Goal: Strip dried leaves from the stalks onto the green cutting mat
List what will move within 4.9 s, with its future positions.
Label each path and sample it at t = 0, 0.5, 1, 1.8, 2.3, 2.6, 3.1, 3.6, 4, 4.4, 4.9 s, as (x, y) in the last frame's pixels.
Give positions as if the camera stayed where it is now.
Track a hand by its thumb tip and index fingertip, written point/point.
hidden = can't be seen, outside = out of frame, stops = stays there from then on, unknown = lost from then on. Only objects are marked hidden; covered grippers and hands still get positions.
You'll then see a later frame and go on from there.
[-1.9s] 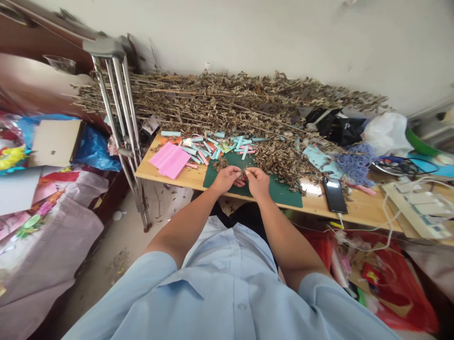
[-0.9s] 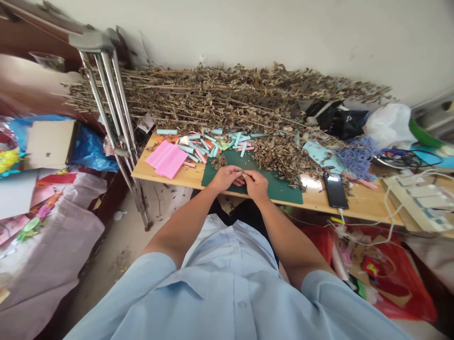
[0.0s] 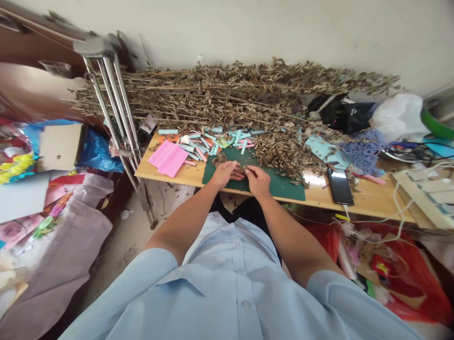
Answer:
left hand: (238, 161)/(240, 166) (244, 171)/(244, 169) (246, 172)/(248, 170) (246, 173)/(245, 170) (245, 173)/(245, 171) (244, 172)/(244, 169) stops

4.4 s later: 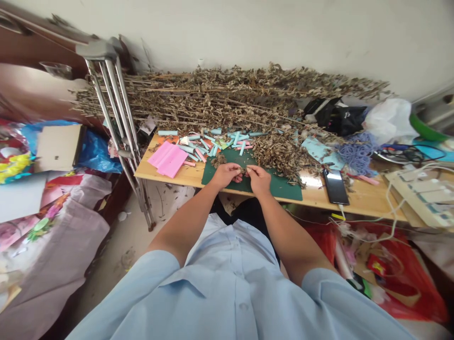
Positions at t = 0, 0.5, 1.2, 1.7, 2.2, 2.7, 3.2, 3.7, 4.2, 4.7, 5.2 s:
right hand: (249, 169)/(247, 167) (241, 174)/(239, 166) (242, 174)/(239, 166) (243, 171)/(240, 167) (243, 172)/(239, 168) (243, 172)/(240, 170) (241, 173)/(238, 170) (244, 174)/(240, 172) (247, 169)/(246, 168) (242, 173)/(239, 168) (243, 173)/(241, 171)

